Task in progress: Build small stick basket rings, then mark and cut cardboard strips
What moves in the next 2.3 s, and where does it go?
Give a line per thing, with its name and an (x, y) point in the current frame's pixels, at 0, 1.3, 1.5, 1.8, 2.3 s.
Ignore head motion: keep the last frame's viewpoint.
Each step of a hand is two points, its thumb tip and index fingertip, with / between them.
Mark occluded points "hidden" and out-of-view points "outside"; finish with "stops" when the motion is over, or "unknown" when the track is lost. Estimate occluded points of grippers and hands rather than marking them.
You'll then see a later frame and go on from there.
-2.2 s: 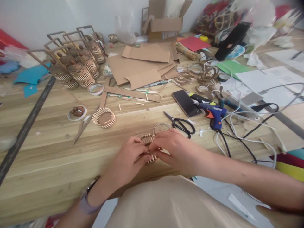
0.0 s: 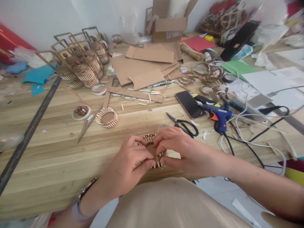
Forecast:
stick basket ring with dark cardboard base: (153, 151) (149, 143) (147, 134) (144, 123) (134, 109)
stick basket ring with cardboard base: (107, 117) (107, 117) (107, 117) (108, 117) (115, 114)
left hand: (156, 159)/(156, 169) (148, 154)/(150, 159) (140, 141)/(142, 133) (112, 124)/(114, 121) (121, 120)/(123, 115)
right hand: (158, 160)/(159, 162) (160, 147)/(158, 154) (158, 140)/(156, 145) (150, 129)/(149, 132) (142, 114)/(134, 111)

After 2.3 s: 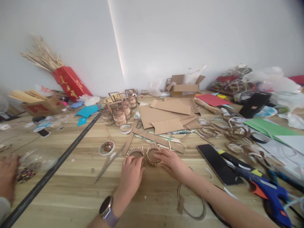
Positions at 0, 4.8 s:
stick basket ring with dark cardboard base: (154, 155) (151, 143)
stick basket ring with cardboard base: (136, 156) (135, 148)
left hand: (139, 164)/(142, 159) (142, 151)/(145, 146)
right hand: (161, 163)/(154, 158) (176, 115)/(176, 111)

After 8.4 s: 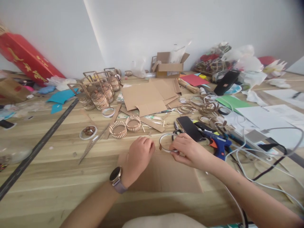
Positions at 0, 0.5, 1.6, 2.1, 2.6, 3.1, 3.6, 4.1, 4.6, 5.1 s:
thin white tape ring: (168, 142) (169, 147) (97, 155) stops
black scissors: (177, 131) (177, 131) (176, 135) (173, 125) stops
blue hot glue gun: (219, 143) (219, 143) (219, 143) (219, 143) (219, 143) (223, 137) (211, 135) (201, 138) (204, 139) (204, 139)
left hand: (151, 144)/(152, 149) (144, 141)/(151, 133) (126, 176)/(131, 161) (142, 193)/(148, 160) (142, 186)/(147, 157) (141, 183)/(143, 156) (142, 183)/(144, 155) (142, 182)/(144, 155) (145, 179)/(147, 153) (148, 182)/(148, 157)
right hand: (171, 151)/(171, 154) (173, 153)/(174, 157) (180, 139)/(180, 139) (176, 129)/(178, 126) (194, 132)/(199, 121) (216, 140)/(226, 142) (210, 144)/(211, 143) (205, 145)/(205, 144) (189, 139)/(189, 141) (155, 130)/(156, 128)

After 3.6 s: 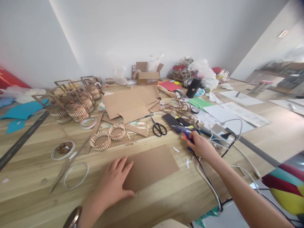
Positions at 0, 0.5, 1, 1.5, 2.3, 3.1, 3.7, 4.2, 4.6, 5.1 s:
blue hot glue gun: (186, 133) (180, 136) stops
long cardboard strip: (133, 128) (133, 128) (133, 128) (132, 129) (143, 136) (146, 167) (143, 166) (139, 161) stops
left hand: (131, 194)/(131, 163) (130, 193)/(132, 163) (134, 189)/(134, 161) (137, 191)/(135, 165) (138, 190)/(137, 165) (130, 202)/(124, 169) (122, 196)/(120, 165) (123, 186)/(118, 159) (122, 181)/(117, 156) (114, 179)/(117, 170)
right hand: (187, 141)/(189, 139) (185, 142)/(185, 141) (171, 139)/(172, 141) (140, 135)/(141, 133) (168, 156)/(164, 150) (168, 173)/(157, 158) (165, 166)/(158, 158) (160, 153)/(154, 149) (159, 151)/(153, 147) (162, 151)/(157, 149)

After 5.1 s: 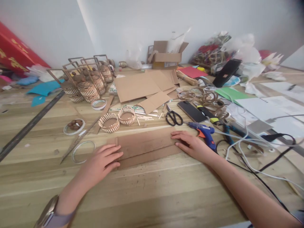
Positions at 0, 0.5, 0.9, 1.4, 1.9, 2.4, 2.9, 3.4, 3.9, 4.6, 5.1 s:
long cardboard strip: (147, 149) (149, 152) (151, 152) (149, 153) (149, 153) (152, 150) (153, 151) (150, 152) (149, 152) (155, 150) (164, 146)
left hand: (119, 162)/(123, 154) (116, 163)/(121, 158) (115, 163)/(122, 158) (114, 164)/(121, 160) (114, 165)/(122, 160) (113, 164)/(121, 155) (111, 164)/(117, 154) (110, 165)/(120, 158) (111, 164)/(120, 158) (107, 164)/(122, 158) (119, 168)/(119, 172)
right hand: (176, 143)/(170, 140) (182, 144)/(175, 144) (182, 145)/(176, 144) (182, 144)/(176, 143) (183, 144)/(177, 143) (182, 147)/(177, 142) (182, 147)/(176, 140) stops

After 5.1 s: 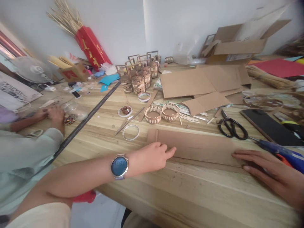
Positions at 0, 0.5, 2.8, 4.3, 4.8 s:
black and clear pen: hidden hidden hidden outside (256, 174)
left hand: (158, 157)/(156, 160) (167, 155)/(170, 160) unknown
right hand: (242, 165)/(231, 156) (242, 165)/(230, 157) (235, 133)/(231, 136) (265, 140)/(253, 138) (250, 169)/(245, 172)

